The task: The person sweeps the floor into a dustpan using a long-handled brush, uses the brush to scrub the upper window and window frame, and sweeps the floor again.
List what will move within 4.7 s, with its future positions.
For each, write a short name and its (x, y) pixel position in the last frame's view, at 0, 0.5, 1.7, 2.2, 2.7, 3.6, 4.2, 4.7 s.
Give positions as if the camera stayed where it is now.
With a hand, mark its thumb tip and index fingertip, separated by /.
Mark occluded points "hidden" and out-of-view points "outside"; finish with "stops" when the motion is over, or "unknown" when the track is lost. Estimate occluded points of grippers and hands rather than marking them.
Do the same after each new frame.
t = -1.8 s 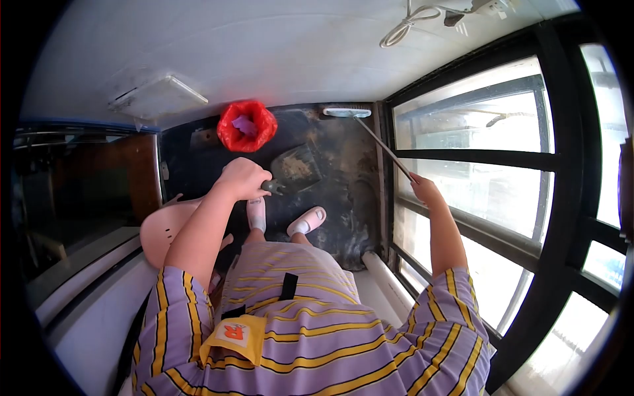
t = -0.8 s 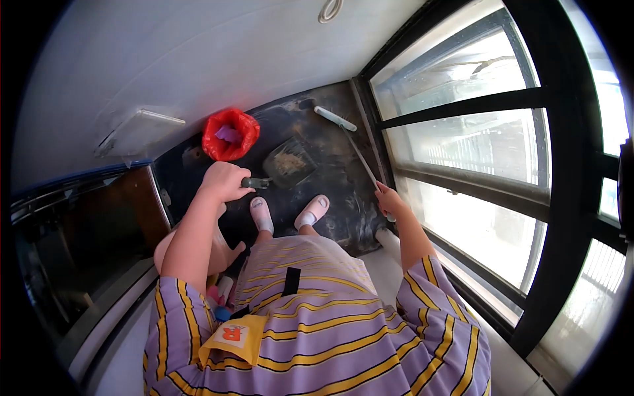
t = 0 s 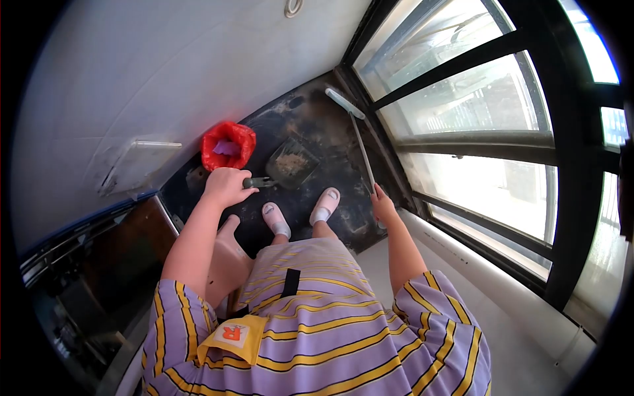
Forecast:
long-handled broom with pale blue head: (361, 146) (353, 151) (371, 135) (377, 139) (366, 164) (345, 125) (355, 145) (360, 138)
dark green long-handled dustpan: (282, 170) (283, 175) (306, 167) (318, 154) (308, 155) (313, 154) (306, 150) (312, 152)
left hand: (256, 190)/(242, 185) (261, 198)/(247, 193) (283, 185)/(267, 178) (300, 160)/(285, 152) (313, 154)/(304, 143) (309, 164)/(302, 154) (300, 159)/(293, 149) (307, 161)/(300, 150)
right hand: (372, 196)/(375, 184) (373, 214)/(375, 199) (396, 177)/(395, 164) (395, 190)/(397, 177) (373, 222)/(378, 208) (362, 176)/(366, 158) (365, 214)/(373, 197) (374, 190)/(378, 177)

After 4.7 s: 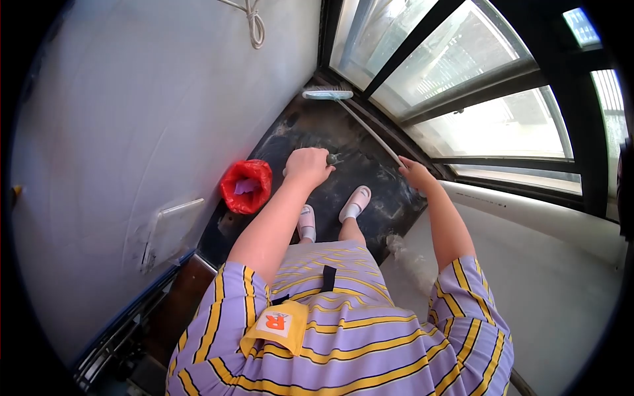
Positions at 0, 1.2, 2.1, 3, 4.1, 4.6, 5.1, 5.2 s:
long-handled broom with pale blue head: (369, 130) (363, 140) (373, 146) (364, 132) (408, 184) (439, 213) (428, 186) (422, 180)
dark green long-handled dustpan: (333, 158) (329, 156) (341, 145) (341, 148) (331, 162) (357, 162) (385, 182) (384, 184)
left hand: (332, 169)/(322, 161) (327, 164)/(316, 158) (340, 153)/(329, 145) (344, 158)/(332, 151) (344, 167)/(330, 158) (368, 181)/(355, 167) (396, 195)/(386, 182) (396, 195)/(386, 183)
right hand: (399, 170)/(398, 158) (398, 189)/(396, 178) (410, 200)/(408, 185) (394, 185)/(395, 169) (412, 232)/(416, 221) (437, 253)/(438, 246) (421, 222)/(420, 215) (420, 220)/(419, 210)

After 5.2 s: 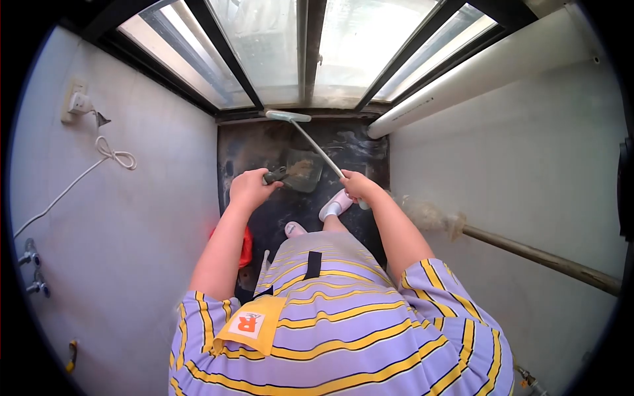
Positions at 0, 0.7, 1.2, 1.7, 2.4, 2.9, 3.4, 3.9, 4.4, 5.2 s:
long-handled broom with pale blue head: (316, 147) (341, 134) (284, 158) (320, 165) (308, 250) (272, 368) (322, 381) (363, 335) (286, 365) (414, 251)
dark green long-handled dustpan: (295, 173) (261, 194) (231, 213) (262, 214) stops
left hand: (281, 185)/(267, 182) (255, 205)/(243, 203) (259, 201)/(241, 181) (353, 157)/(355, 165) (326, 247)/(329, 248) (305, 342)/(309, 342) (357, 328)/(353, 328) (375, 251)/(387, 269) (288, 288)/(308, 304) (403, 206)/(416, 230)
right hand: (340, 181)/(338, 171) (390, 169)/(385, 156) (347, 203)/(335, 184) (383, 258)/(375, 219) (335, 350)/(343, 316) outside/(318, 393) outside outside outside (422, 342)/(431, 306)

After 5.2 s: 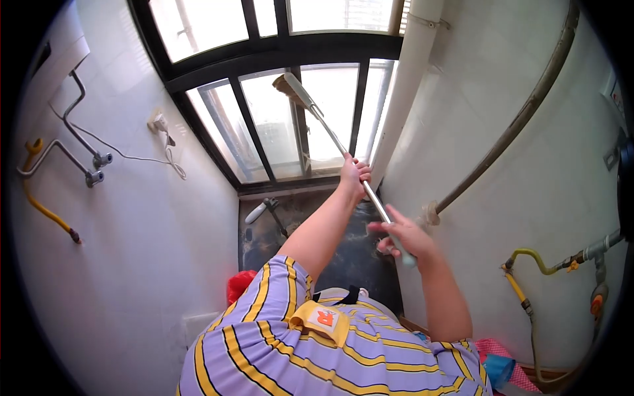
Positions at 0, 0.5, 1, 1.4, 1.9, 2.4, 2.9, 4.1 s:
long-handled broom with pale blue head: (347, 156) (320, 193) (295, 202) (311, 200) (267, 189) (328, 187) (257, 193) (274, 203)
left hand: (344, 153)/(355, 161) (316, 175)/(323, 187) (303, 208)/(308, 214) (321, 217)/(322, 217) (288, 212)/(290, 213) (338, 209)/(338, 206) (278, 213)/(280, 215) (293, 222)/(293, 224)
right hand: (385, 225)/(387, 207) (325, 253)/(323, 257) (292, 261)/(291, 266) (292, 261)/(291, 265) (286, 267)/(289, 267) (311, 260)/(312, 262) (278, 270)/(280, 268) (296, 268)/(298, 269)

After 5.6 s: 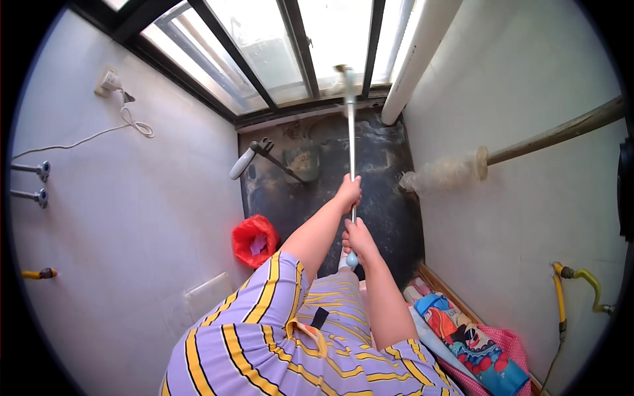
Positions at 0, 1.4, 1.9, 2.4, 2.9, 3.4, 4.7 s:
long-handled broom with pale blue head: (352, 153) (367, 146) (316, 159) (362, 142) (312, 153) (365, 150) (347, 145)
left hand: (360, 177)/(358, 178) (371, 166)/(368, 169) (327, 167)/(328, 173) (369, 159)/(368, 164) (321, 156)/(325, 162) (363, 168)/(365, 167) (358, 177)/(360, 173)
right hand: (346, 220)/(348, 226) (355, 195)/(352, 200) (332, 194)/(334, 200) (353, 177)/(353, 184) (332, 180)/(335, 188) (356, 173)/(355, 182) (346, 189)/(341, 200)

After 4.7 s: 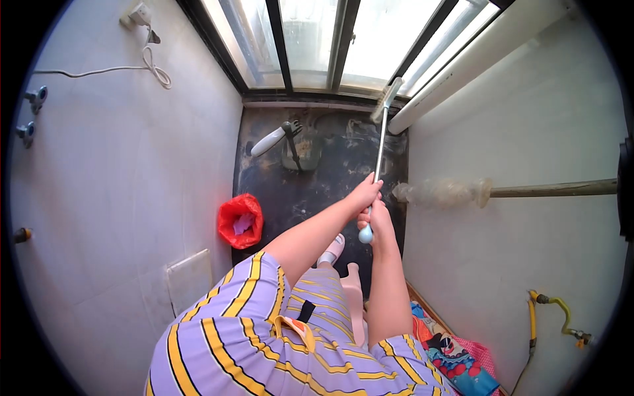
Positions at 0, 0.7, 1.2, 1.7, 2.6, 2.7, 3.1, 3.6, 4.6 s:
long-handled broom with pale blue head: (381, 150) (345, 153) (353, 144) (370, 145) (370, 182) (366, 191) (337, 201) (294, 182) (301, 173)
left hand: (383, 182)/(383, 178) (370, 187)/(365, 187) (370, 226)/(362, 180) (380, 173)/(377, 172) (372, 198)/(367, 184) (370, 210)/(365, 195) (349, 218)/(345, 222) (331, 197)/(324, 210) (321, 217)/(315, 190)
right hand: (374, 192)/(368, 202) (365, 215)/(359, 231) (357, 262)/(340, 298) (373, 202)/(373, 221) (369, 247)/(353, 275) (365, 252)/(349, 278) (342, 243)/(334, 266) (304, 238)/(292, 267) (302, 265)/(284, 295)

